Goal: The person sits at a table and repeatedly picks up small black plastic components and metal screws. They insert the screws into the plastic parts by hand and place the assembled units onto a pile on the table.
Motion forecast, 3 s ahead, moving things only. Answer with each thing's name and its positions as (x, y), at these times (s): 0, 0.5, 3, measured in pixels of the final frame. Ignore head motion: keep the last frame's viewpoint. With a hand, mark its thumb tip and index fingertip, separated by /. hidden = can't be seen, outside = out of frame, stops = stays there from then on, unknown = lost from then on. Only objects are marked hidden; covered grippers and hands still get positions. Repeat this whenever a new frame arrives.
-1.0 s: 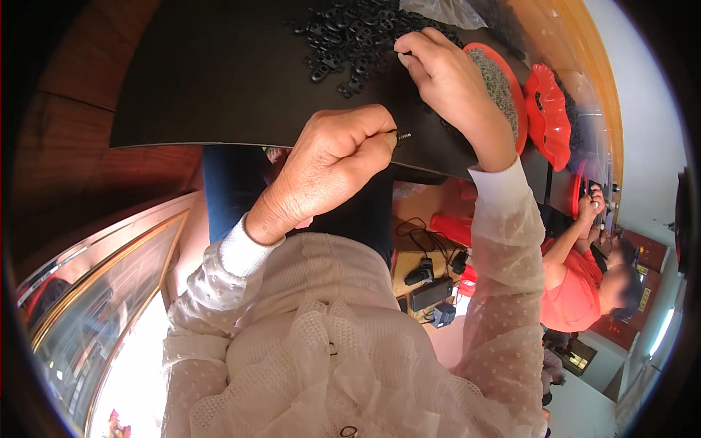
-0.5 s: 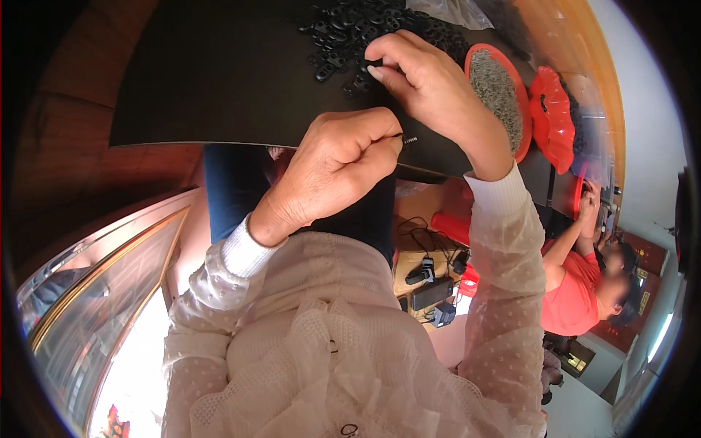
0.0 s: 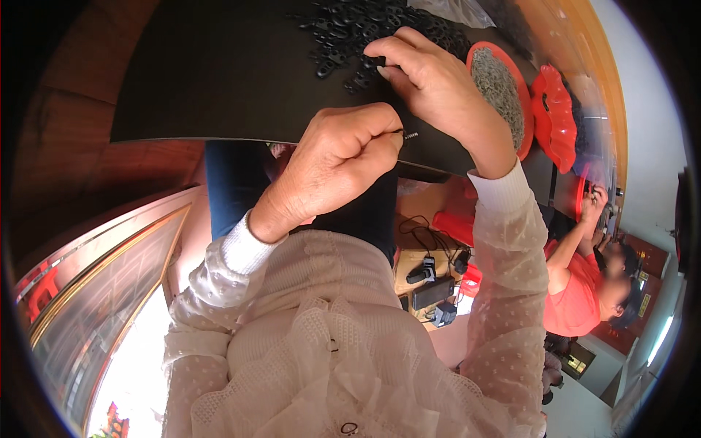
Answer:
black plastic part with metal screw: (405, 135) (405, 132) (385, 170)
small black plastic part: (376, 61) (371, 56) (396, 134)
left hand: (389, 139)/(387, 147) (387, 137)/(387, 147) (371, 170)/(378, 181)
right hand: (390, 70)/(377, 53) (384, 65)/(382, 53) (405, 123)/(386, 105)

